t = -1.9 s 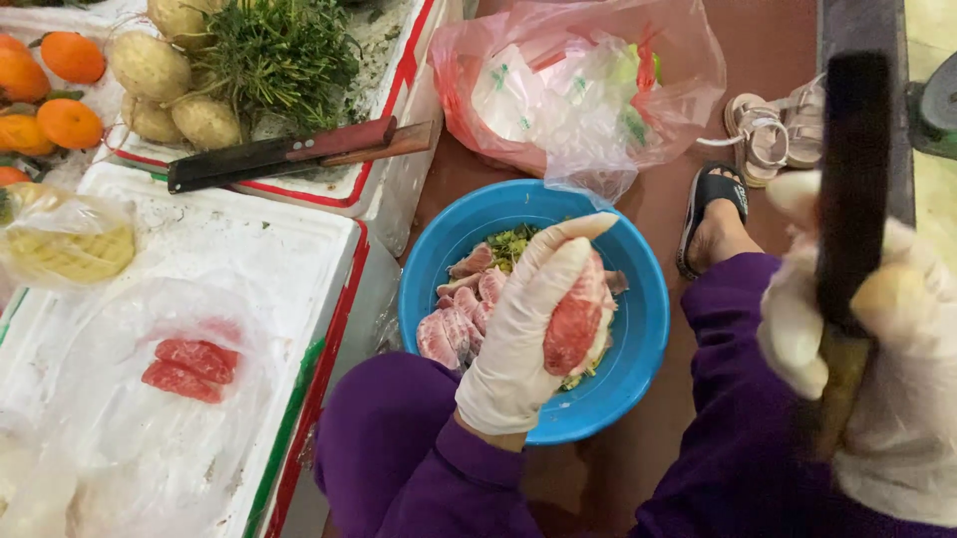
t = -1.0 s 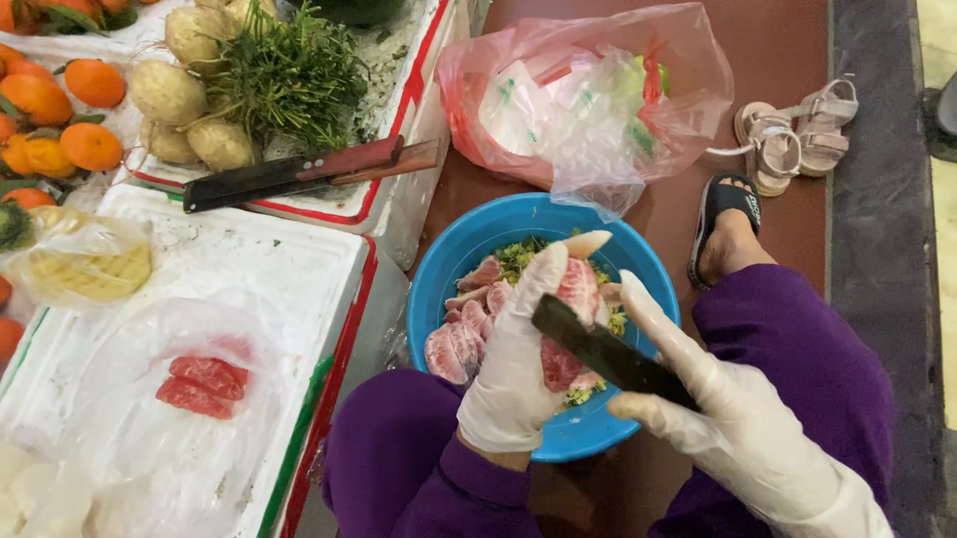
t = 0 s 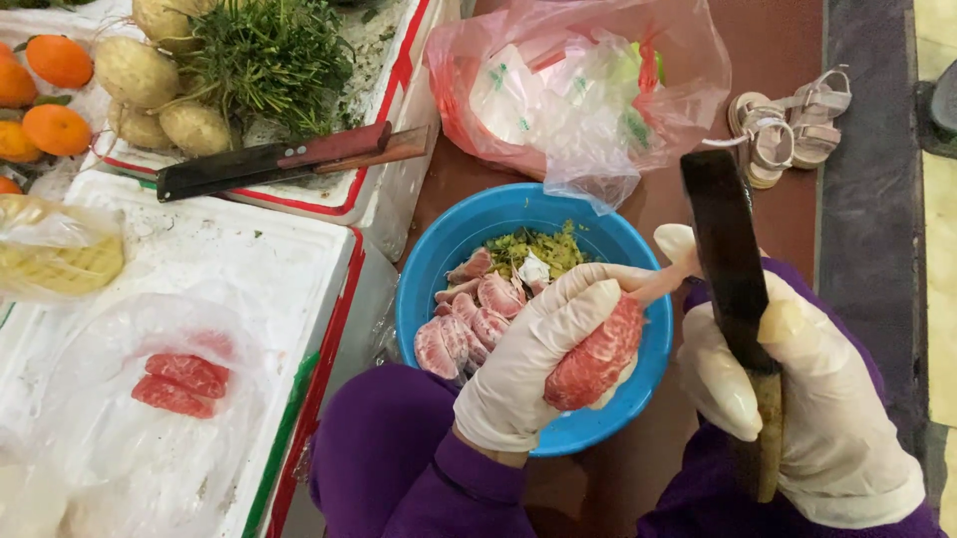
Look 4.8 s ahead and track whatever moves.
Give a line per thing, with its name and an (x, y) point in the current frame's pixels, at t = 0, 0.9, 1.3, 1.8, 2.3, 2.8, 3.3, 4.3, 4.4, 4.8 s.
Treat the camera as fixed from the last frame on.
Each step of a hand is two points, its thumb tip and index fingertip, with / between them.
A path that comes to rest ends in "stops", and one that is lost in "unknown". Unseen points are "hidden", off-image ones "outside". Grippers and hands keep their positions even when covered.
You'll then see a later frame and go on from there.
dark-bladed knife with wooden handle: (743, 329) (672, 371) (705, 355) (591, 383) (550, 365) (550, 365) (550, 365) (550, 365) (550, 365) (542, 340)
pink pomelo segment: (595, 353) (583, 363) (584, 359) (546, 311) (505, 298) (424, 272) (100, 470) (136, 391) stops
left hand: (605, 298)/(641, 284) (594, 301)/(620, 287) (594, 302)/(615, 300) (533, 263)/(555, 242) (475, 250)/(482, 229) (343, 351)/(263, 279) (236, 504)/(212, 508) (55, 518)/outside (99, 453)/(33, 414) (431, 276)/(428, 269)
right hand: (772, 302)/(661, 242) (674, 398)/(606, 281) (676, 314)/(665, 243) (560, 354)/(571, 348) (546, 311)/(544, 290) (466, 269)/(446, 243) (50, 494)/(61, 488) (363, 229)/(348, 204) (498, 246)/(485, 224) (528, 367)/(543, 298)

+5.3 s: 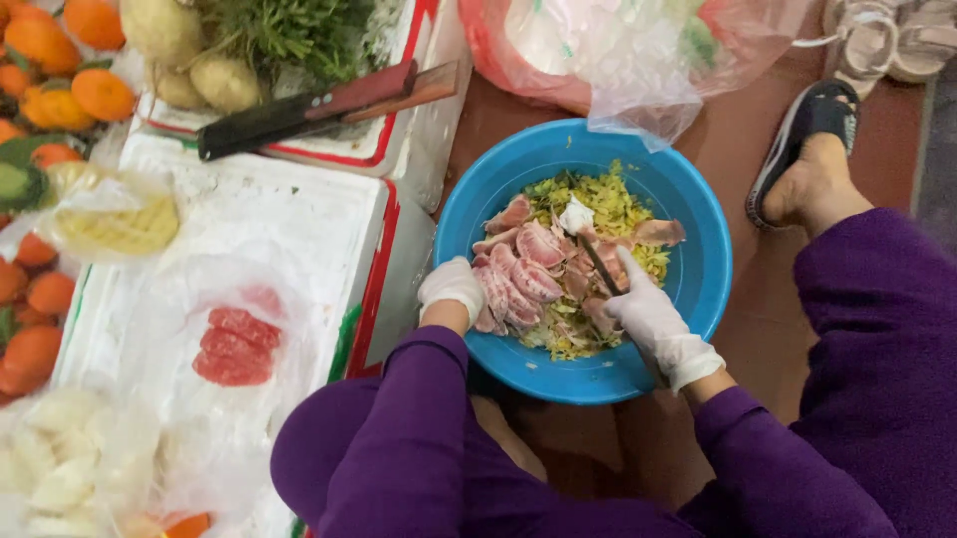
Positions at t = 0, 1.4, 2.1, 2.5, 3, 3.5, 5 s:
dark-bladed knife with wooden handle: (621, 302) (655, 388) (585, 337) (579, 327) (632, 284) (644, 243) (575, 317)
pink pomelo segment: hidden (557, 243) (510, 250) (519, 313) (521, 347) (529, 353) (497, 343)
left hand: (489, 279)/(475, 275) (532, 194)/(564, 183) (478, 200)/(508, 176) (520, 240)/(532, 212) (530, 255)/(549, 237) (525, 270)/(549, 243) (474, 262)/(495, 243)
right hand: (605, 310)/(617, 252) (615, 437)/(637, 308) (548, 387)/(549, 240) (554, 390)/(546, 256) (646, 320)/(604, 254) (655, 280)/(611, 215) (532, 391)/(524, 256)

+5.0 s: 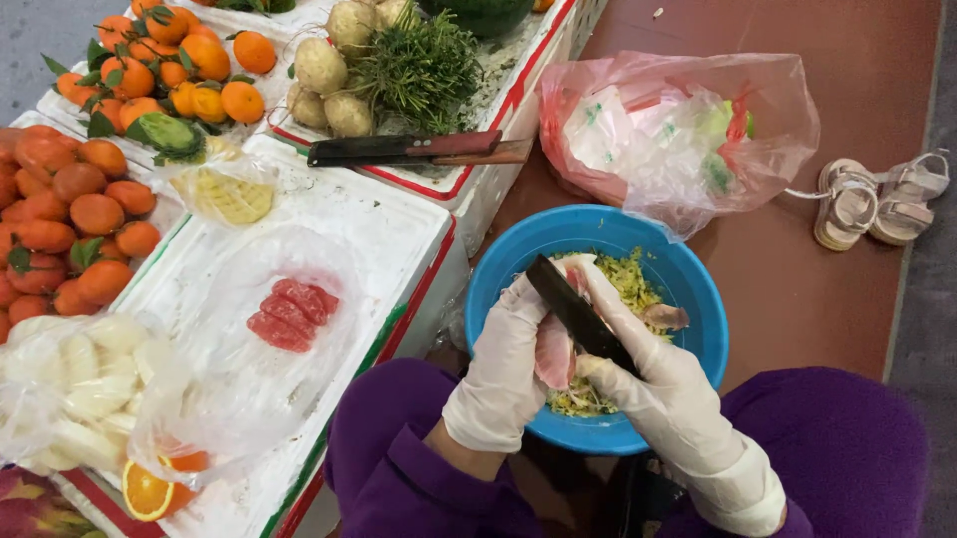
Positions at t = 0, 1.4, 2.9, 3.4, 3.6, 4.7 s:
dark-bladed knife with wooden handle: (606, 344) (608, 400) stops
pink pomelo segment: (555, 341) (555, 332) (580, 330) (580, 332) (579, 335) (587, 321)
left hand: (550, 279)/(568, 269) (569, 271)/(563, 272) (582, 280)/(577, 278) (580, 285)/(576, 278) (577, 285)/(575, 280) (590, 286)/(602, 266)
right hand: (577, 379)/(587, 280) (606, 322)/(614, 295) (617, 320)/(602, 302) (618, 318)/(603, 302) (622, 321)/(605, 302) (618, 318)/(607, 316)

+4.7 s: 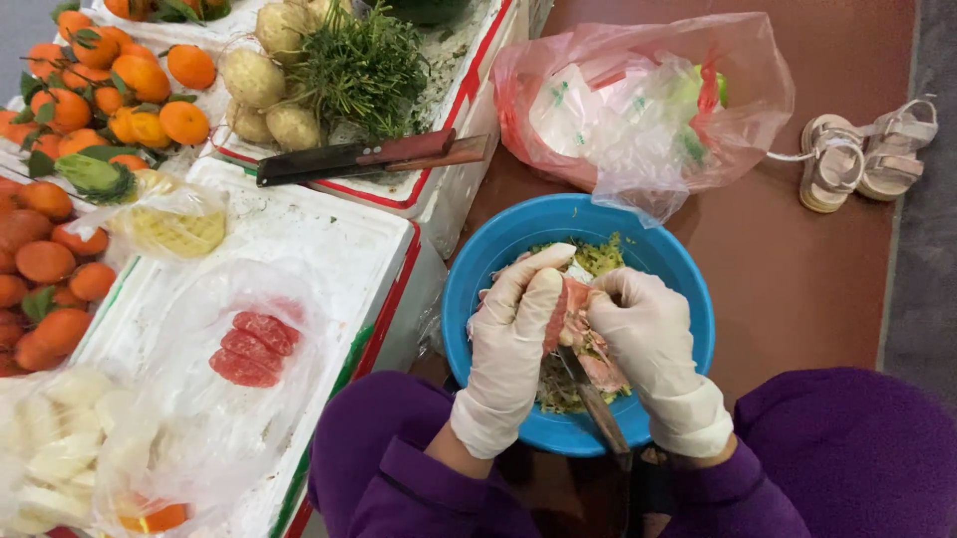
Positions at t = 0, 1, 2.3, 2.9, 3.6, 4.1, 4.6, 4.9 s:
pink pomelo segment: (559, 311) (538, 287) (554, 258) (570, 284) (578, 318) (578, 344) (585, 320) (574, 313)
left hand: (551, 279)/(564, 254) (540, 251)/(551, 233) (542, 255)/(537, 222) (590, 276)/(566, 222) (586, 298)/(581, 259) (594, 318)/(595, 307) (605, 293)/(611, 279) (599, 290)/(591, 272)
right hand: (595, 302)/(584, 301) (595, 281)/(594, 262) (591, 266)/(601, 230) (604, 277)/(584, 259) (626, 281)/(593, 252) (617, 296)/(588, 283) (629, 309)/(620, 296) (619, 296)/(609, 279)

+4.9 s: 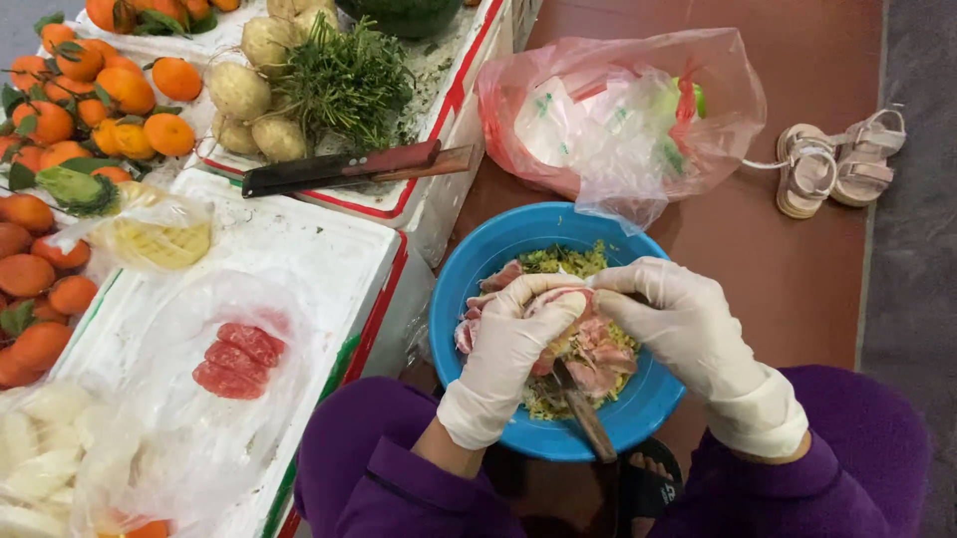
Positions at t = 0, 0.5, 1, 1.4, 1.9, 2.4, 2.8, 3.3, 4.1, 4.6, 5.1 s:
pink pomelo segment: (559, 323) (561, 321) (556, 336) (554, 331) (560, 315) (558, 324) (531, 306) (538, 309) (521, 305) (553, 315) (548, 328)
left hand: (582, 300)/(575, 282) (586, 306)/(581, 288) (557, 289)/(561, 291) (550, 286)/(555, 288) (593, 312)/(583, 285) (543, 283)/(559, 271) (511, 260)/(533, 245) (546, 267)/(545, 254) (468, 252)/(519, 235) (543, 290)/(540, 251) (528, 297)/(529, 266)
right hand: (603, 305)/(592, 288) (610, 314)/(593, 306) (605, 317)/(588, 309) (587, 321)/(575, 304) (582, 319)/(576, 307) (584, 306)/(578, 303) (547, 315)/(549, 312) (586, 308)/(580, 297) (579, 298)/(575, 284) (576, 312)/(572, 295) (576, 317)/(569, 302)

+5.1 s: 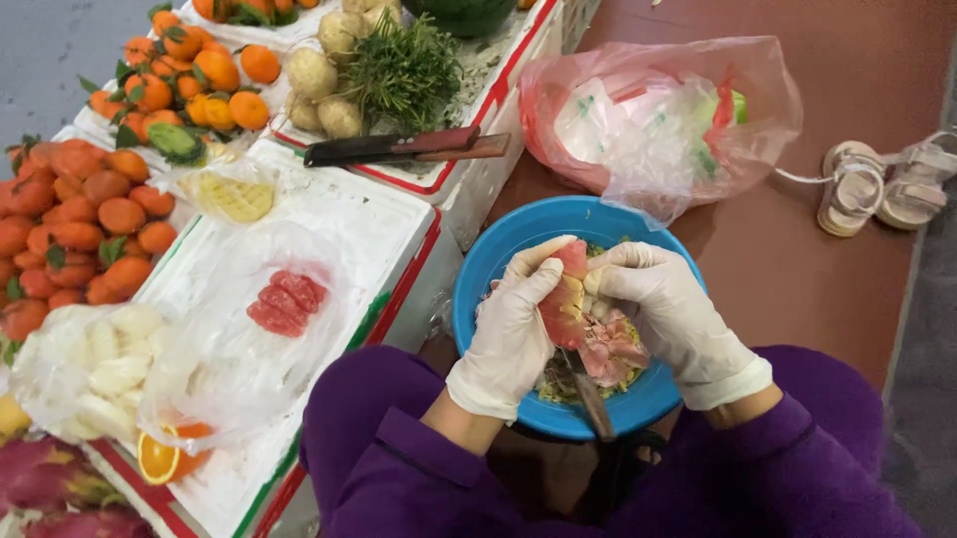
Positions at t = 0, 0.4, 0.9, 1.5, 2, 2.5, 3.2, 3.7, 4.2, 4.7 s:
pink pomelo segment: (565, 296) (571, 299) (578, 299) (583, 295) (598, 297) (594, 297) (600, 294) (598, 294) (596, 297) (589, 291)
left hand: (550, 265)/(554, 239) (564, 287)/(568, 258) (566, 278)/(554, 249) (565, 270)/(568, 244) (583, 273)/(584, 246) (585, 273)/(587, 246) (587, 271)/(586, 243) (589, 271)/(588, 242) (611, 279)/(601, 247) (607, 282)/(591, 248)
right hand: (592, 287)/(587, 274) (575, 292)/(574, 285) (605, 302)/(595, 294) (621, 296)/(613, 283) (624, 304)/(619, 292) (620, 315)/(613, 301) (625, 312)/(616, 287) (626, 314)/(619, 295) (607, 322)/(597, 309) (596, 318)/(595, 315)

